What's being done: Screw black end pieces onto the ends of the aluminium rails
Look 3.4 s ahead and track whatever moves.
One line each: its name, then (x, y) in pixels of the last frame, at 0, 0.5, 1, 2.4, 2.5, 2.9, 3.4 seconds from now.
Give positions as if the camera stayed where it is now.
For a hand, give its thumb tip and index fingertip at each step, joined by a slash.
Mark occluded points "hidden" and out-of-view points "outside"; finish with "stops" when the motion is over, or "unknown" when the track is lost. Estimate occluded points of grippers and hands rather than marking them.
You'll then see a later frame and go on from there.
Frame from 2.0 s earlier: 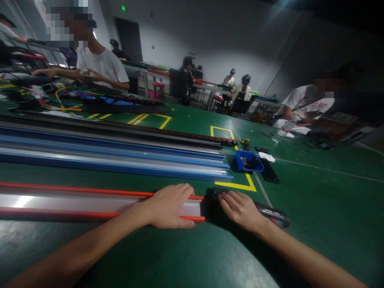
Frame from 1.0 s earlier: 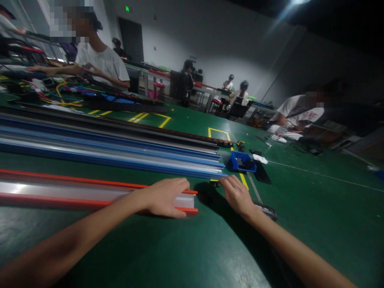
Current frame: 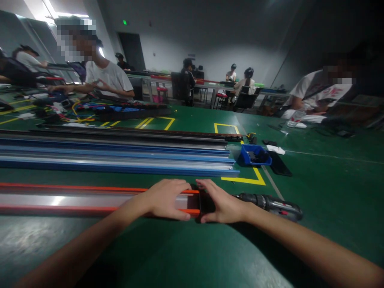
orange-edged aluminium rail: (90, 201) (105, 201) (110, 201) (116, 205) (115, 204) (106, 204) (102, 207)
left hand: (189, 219)/(189, 195) (189, 218)/(187, 197) (194, 214)/(191, 194) (187, 218)/(186, 201) (186, 219)/(185, 201) (206, 191)/(196, 190) (223, 200)/(220, 197)
right hand: (203, 223)/(195, 182) (201, 225)/(195, 198) (204, 215)/(197, 198) (200, 220)/(196, 202) (199, 221)/(195, 203) (234, 194)/(229, 190) (283, 230)/(291, 230)

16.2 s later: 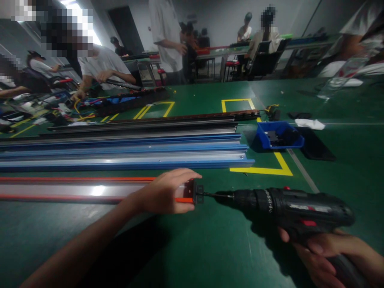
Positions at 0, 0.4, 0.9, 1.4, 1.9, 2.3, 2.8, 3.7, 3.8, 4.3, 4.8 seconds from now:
orange-edged aluminium rail: (99, 190) (98, 190) (95, 192) (92, 191) (84, 194) (82, 195) (83, 195) stops
black cordless drill: (297, 212) (293, 214) (293, 215) (291, 215) (287, 211) stops
left hand: (191, 207)/(202, 180) (193, 197)/(203, 186) (193, 197)/(201, 187) (194, 197)/(202, 187) (195, 198)/(202, 188) (195, 197)/(201, 189) (195, 193)/(201, 190) stops
right hand: (311, 243)/(284, 238) (311, 247)/(285, 241) (312, 250)/(285, 240) (304, 248)/(280, 240) (301, 244)/(280, 238) (297, 240)/(283, 239) (293, 234)/(284, 243) (299, 238)/(286, 243) (299, 236)/(287, 243) (297, 237)/(286, 243) (301, 239)/(287, 244)

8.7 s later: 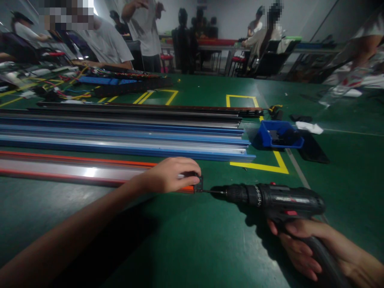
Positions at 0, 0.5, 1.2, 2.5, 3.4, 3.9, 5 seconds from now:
left hand: (197, 182)/(201, 179) (197, 182)/(201, 179) (196, 185)/(201, 179) (192, 192)/(202, 178) stops

